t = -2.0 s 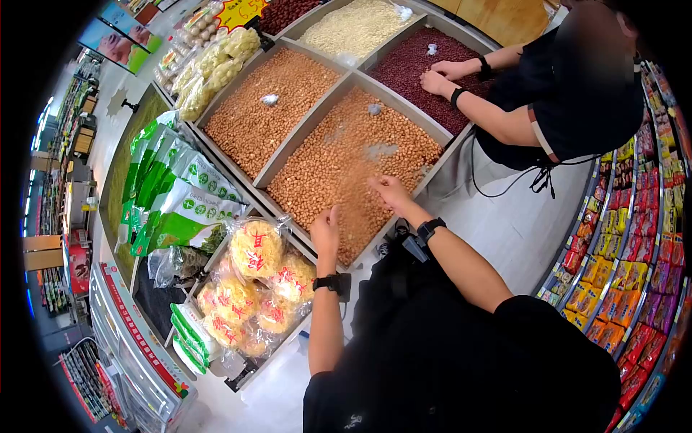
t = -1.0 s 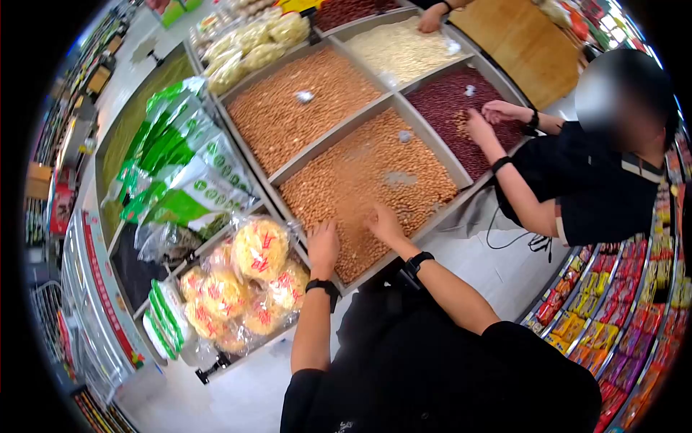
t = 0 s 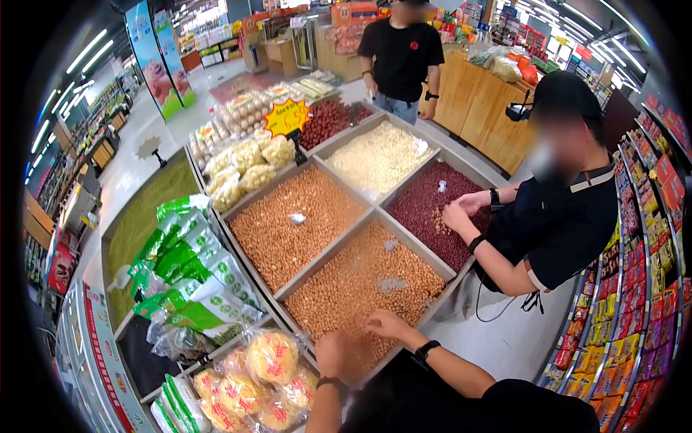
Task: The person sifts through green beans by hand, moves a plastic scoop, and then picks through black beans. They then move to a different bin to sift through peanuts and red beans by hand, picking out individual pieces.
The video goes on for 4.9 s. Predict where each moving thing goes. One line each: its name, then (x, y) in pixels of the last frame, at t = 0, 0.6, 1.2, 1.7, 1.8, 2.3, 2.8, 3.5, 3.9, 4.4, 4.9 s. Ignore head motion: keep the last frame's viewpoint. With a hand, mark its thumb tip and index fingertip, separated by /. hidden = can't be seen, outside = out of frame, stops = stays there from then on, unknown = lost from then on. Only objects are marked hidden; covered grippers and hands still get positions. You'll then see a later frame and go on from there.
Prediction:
right hand: (366, 325)/(367, 322) (380, 319)/(383, 319) (379, 319)/(380, 319) (340, 329)/(339, 323) (338, 327)/(334, 323) (342, 329)/(341, 327) (382, 316)/(384, 316) outside (372, 307)/(374, 299) (392, 327)/(391, 319) (395, 328)/(395, 327)

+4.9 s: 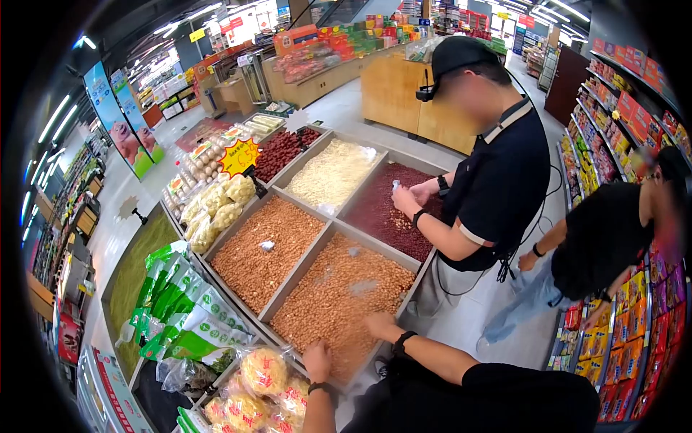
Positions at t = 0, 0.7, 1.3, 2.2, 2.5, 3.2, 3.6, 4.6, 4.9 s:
right hand: (374, 325)/(375, 325) (357, 328)/(359, 326) (342, 341)/(344, 339) (349, 341)/(346, 336) (348, 342)/(346, 337) (347, 338)/(343, 336) (348, 358)/(345, 356) (348, 349)/(341, 346) (347, 341)/(345, 336)

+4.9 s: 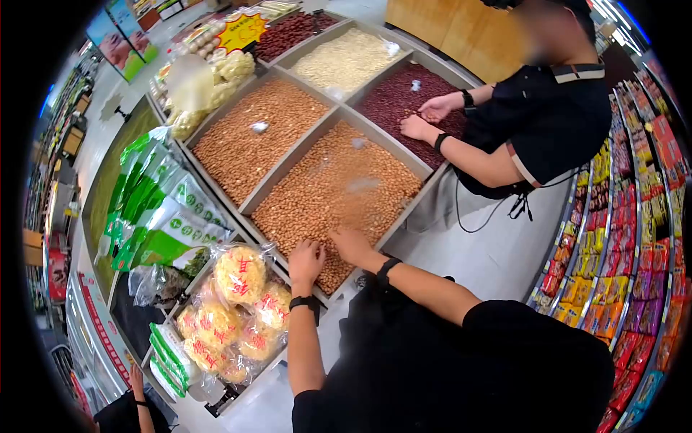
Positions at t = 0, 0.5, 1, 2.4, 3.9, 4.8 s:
left hand: (322, 246)/(317, 245) (316, 244)/(312, 250) (323, 260)/(323, 258) (323, 256)/(318, 254) (319, 260)/(316, 249) (318, 261)/(316, 256)
right hand: (335, 242)/(334, 236) (332, 243)/(331, 241) (328, 254)/(328, 254) (327, 235)/(325, 235) (334, 246)/(333, 242) (338, 239)/(338, 238)

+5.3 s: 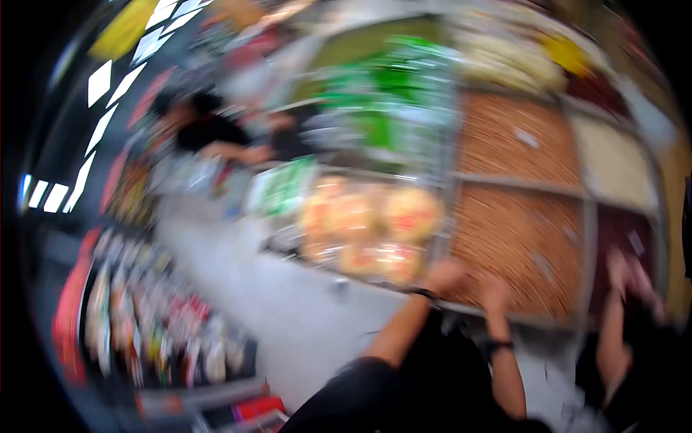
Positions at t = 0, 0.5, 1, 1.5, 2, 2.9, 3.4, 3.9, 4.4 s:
left hand: (458, 273)/(453, 273) (472, 282)/(479, 274) (477, 286)/(479, 278) (480, 279)/(480, 275) stops
right hand: (482, 276)/(480, 277) (495, 281)/(496, 274) (487, 280)/(487, 278) (485, 280)/(486, 275) (482, 280)/(483, 273) stops

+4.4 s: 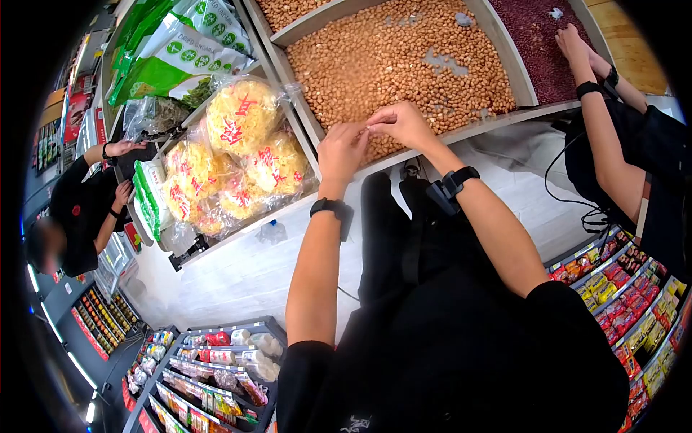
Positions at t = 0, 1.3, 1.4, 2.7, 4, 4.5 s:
single shelled peanut: (367, 127) (380, 143) (385, 165) (367, 323) (473, 190) (469, 178)
left hand: (367, 129)/(363, 123) (374, 154)/(366, 141) (379, 171)/(376, 160) (363, 326)/(360, 327) (344, 208)/(343, 205) (324, 160)/(323, 156)
right hand: (369, 126)/(366, 121) (384, 142)/(382, 136) (390, 165)/(385, 157) (369, 319)/(368, 316) (476, 185)/(473, 183) (474, 174)/(470, 170)

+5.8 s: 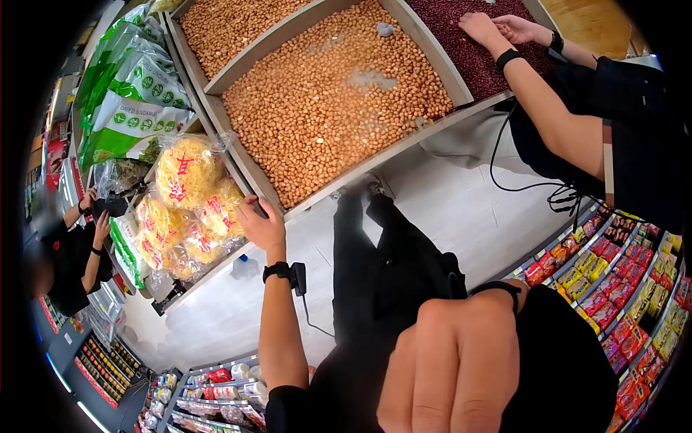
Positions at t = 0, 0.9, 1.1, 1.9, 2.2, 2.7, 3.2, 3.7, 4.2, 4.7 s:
left hand: (261, 195)/(255, 197) (261, 191)/(244, 188) (261, 192)/(245, 187) (272, 200)/(257, 209) (270, 200)/(258, 208) (283, 200)/(263, 207) (278, 200)/(260, 208) (277, 196)/(252, 197) (267, 187)/(268, 173) (268, 185)/(268, 175)
right hand: outside (362, 124)/(385, 129) (362, 124)/(388, 131) (376, 169)/(382, 153) (375, 166)/(381, 150) (379, 167)/(382, 151) (378, 166)/(382, 150) (383, 153)/(390, 142) (389, 99)/(404, 109) (391, 102)/(403, 101)

